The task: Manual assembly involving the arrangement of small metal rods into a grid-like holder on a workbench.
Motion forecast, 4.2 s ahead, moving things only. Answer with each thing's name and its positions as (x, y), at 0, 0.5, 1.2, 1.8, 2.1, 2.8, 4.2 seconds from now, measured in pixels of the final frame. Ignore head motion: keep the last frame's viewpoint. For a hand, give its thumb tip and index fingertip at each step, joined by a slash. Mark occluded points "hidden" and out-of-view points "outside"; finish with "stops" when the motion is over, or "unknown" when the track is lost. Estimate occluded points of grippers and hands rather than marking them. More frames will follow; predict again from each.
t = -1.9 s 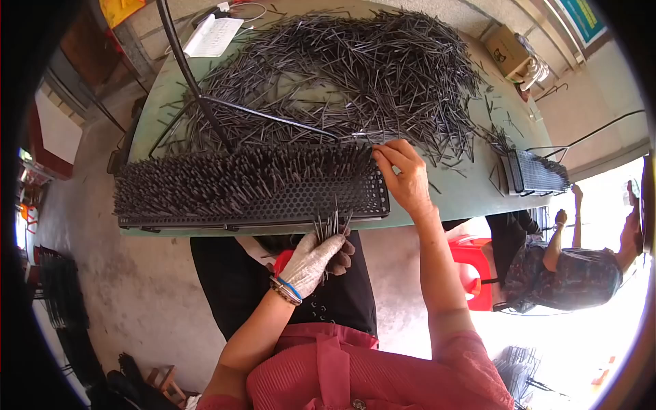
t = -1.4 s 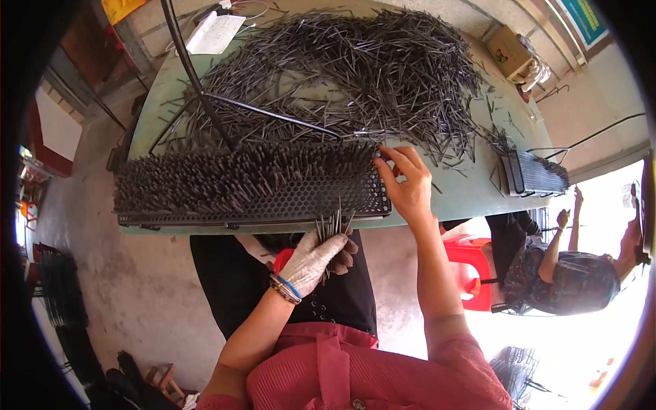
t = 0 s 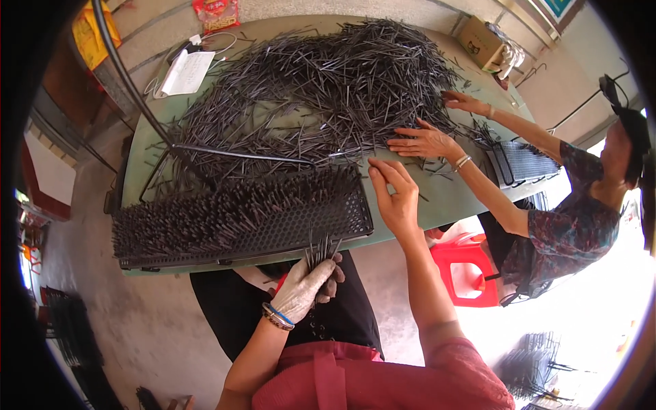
small bundle of dark metal rods: (320, 256) (343, 264) (347, 263) (337, 260) (340, 263) (327, 258) (319, 261)
left hand: (331, 263)/(339, 262) (352, 274)/(356, 271) (354, 272)/(362, 269) (345, 273)/(354, 267) (347, 279)/(356, 274) (335, 256)/(345, 254) (325, 262)/(335, 257)
right hand: (371, 173)/(370, 163) (347, 228)/(344, 219) (352, 243)/(347, 240) (342, 239)/(339, 240) (338, 241)/(334, 241) (361, 180)/(362, 172) (357, 186)/(352, 171)

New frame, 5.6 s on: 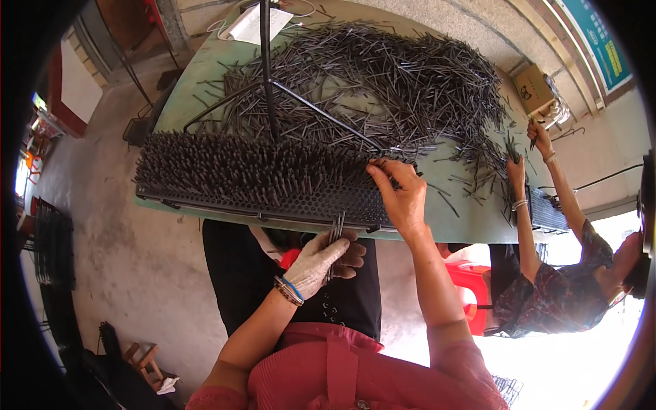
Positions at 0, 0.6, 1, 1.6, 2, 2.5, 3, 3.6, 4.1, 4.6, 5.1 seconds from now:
small bundle of dark metal rods: (334, 238) (335, 236) (337, 234) (335, 237) (335, 227) (336, 225) (330, 224) (326, 226) stops
right hand: (372, 171)/(375, 164) (361, 178)/(365, 171) (355, 181)/(358, 171) (369, 177)/(376, 151) (371, 177)/(374, 155) (371, 183)/(365, 163) (360, 198)/(365, 184) (366, 168)/(366, 163) (361, 173)/(365, 165) (353, 179)/(356, 169) (344, 180)/(346, 170)

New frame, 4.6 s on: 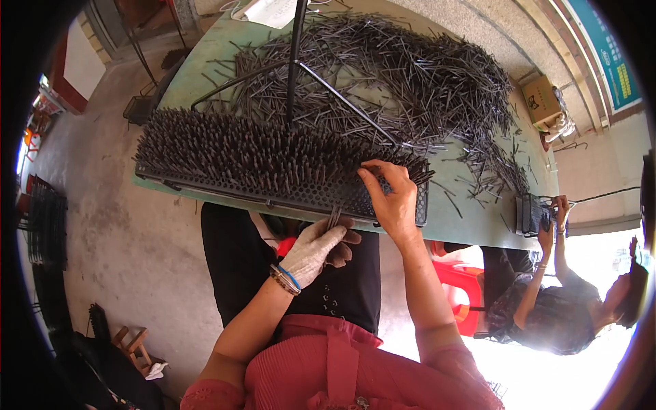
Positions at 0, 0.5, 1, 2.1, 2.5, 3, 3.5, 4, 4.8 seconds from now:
right hand: (367, 172)/(371, 162) (358, 172)/(361, 163) (356, 174)/(359, 149) (367, 171)/(377, 150) (371, 171)/(380, 153) (367, 172)/(372, 158) (366, 171)/(369, 162) (355, 168)/(357, 156) (341, 211)/(343, 202)

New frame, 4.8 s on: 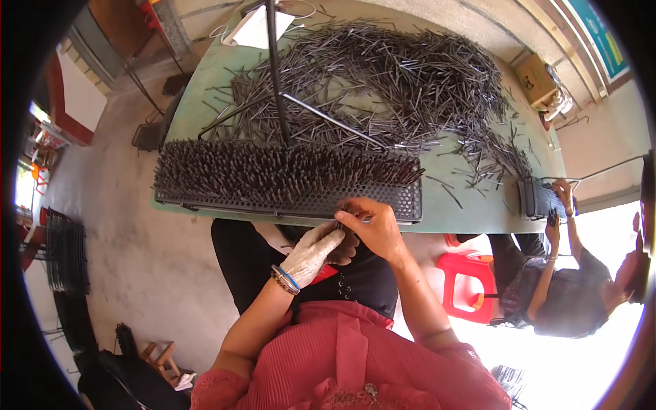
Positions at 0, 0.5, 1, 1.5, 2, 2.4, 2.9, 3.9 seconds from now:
small bundle of dark metal rods: (339, 224) (356, 213) hidden hidden hidden hidden hidden hidden
left hand: (340, 231)/(351, 233) (341, 233)/(341, 224) (338, 243)/(341, 234) (337, 247)/(340, 239) (341, 250)/(342, 242) (336, 247)/(339, 238) (237, 159)/(244, 155) (279, 115)/(271, 84)
right hand: (341, 215)/(343, 207) (367, 201)/(368, 195) (379, 172)/(380, 165) (373, 188)/(373, 178) (364, 185)/(364, 171) (371, 181)/(370, 170) (439, 185)/(442, 175) (432, 196)/(433, 192)

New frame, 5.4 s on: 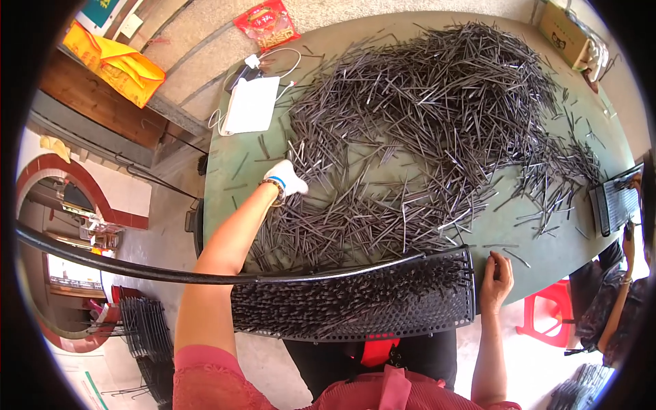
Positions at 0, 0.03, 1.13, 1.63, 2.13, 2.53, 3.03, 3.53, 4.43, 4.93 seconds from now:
large bundle of dark metal rods: (304, 166) (306, 166) (297, 142) (311, 139) (311, 122) (264, 115) (260, 154) (234, 131) (257, 360) (323, 343)
left hand: (307, 189)/(293, 175) (306, 190)/(293, 176) (312, 152)/(304, 144) (330, 157)/(325, 151) (325, 139)/(320, 125) (277, 109)/(282, 114) (267, 164)/(267, 137) (246, 128)/(249, 117) (244, 352)/(248, 341) (334, 335)/(331, 322)
right hand: (493, 260)/(493, 255) (493, 260)/(493, 255) (490, 259)/(491, 254) (493, 260)/(493, 255) (492, 259)/(492, 254) (490, 254)/(490, 249) (484, 250)/(484, 244) (487, 248)/(488, 244) (311, 386)/(307, 362) (396, 363)/(397, 352)

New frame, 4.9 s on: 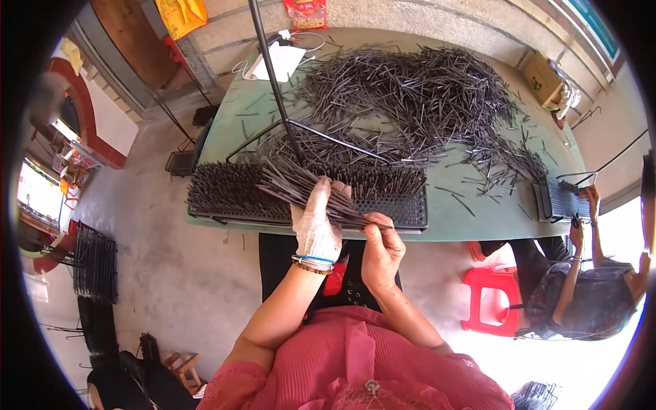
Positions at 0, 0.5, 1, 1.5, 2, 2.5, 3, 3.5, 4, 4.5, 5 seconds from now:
large bundle of dark metal rods: (311, 195) (343, 223) (351, 249) (355, 248) (351, 249) (350, 250) (345, 247) (347, 249) stops
left hand: (324, 181)/(320, 180) (358, 235)/(360, 217) (362, 255)/(366, 251) (357, 243)/(366, 248) (361, 250)/(367, 252) (360, 252)/(363, 255) (354, 253)/(358, 249) (354, 256)/(358, 252) (357, 260)/(361, 256) (356, 261)/(361, 255) (357, 262)/(367, 256)
right hand: (367, 228)/(368, 216) (413, 187)/(414, 178) (391, 181)/(393, 173) (374, 222)/(372, 220) (397, 195)/(399, 187) (387, 185)/(390, 174) (385, 187)/(384, 175) (384, 187)/(385, 176) (386, 187)/(387, 177) (389, 190)/(388, 178) (389, 212)/(384, 204)

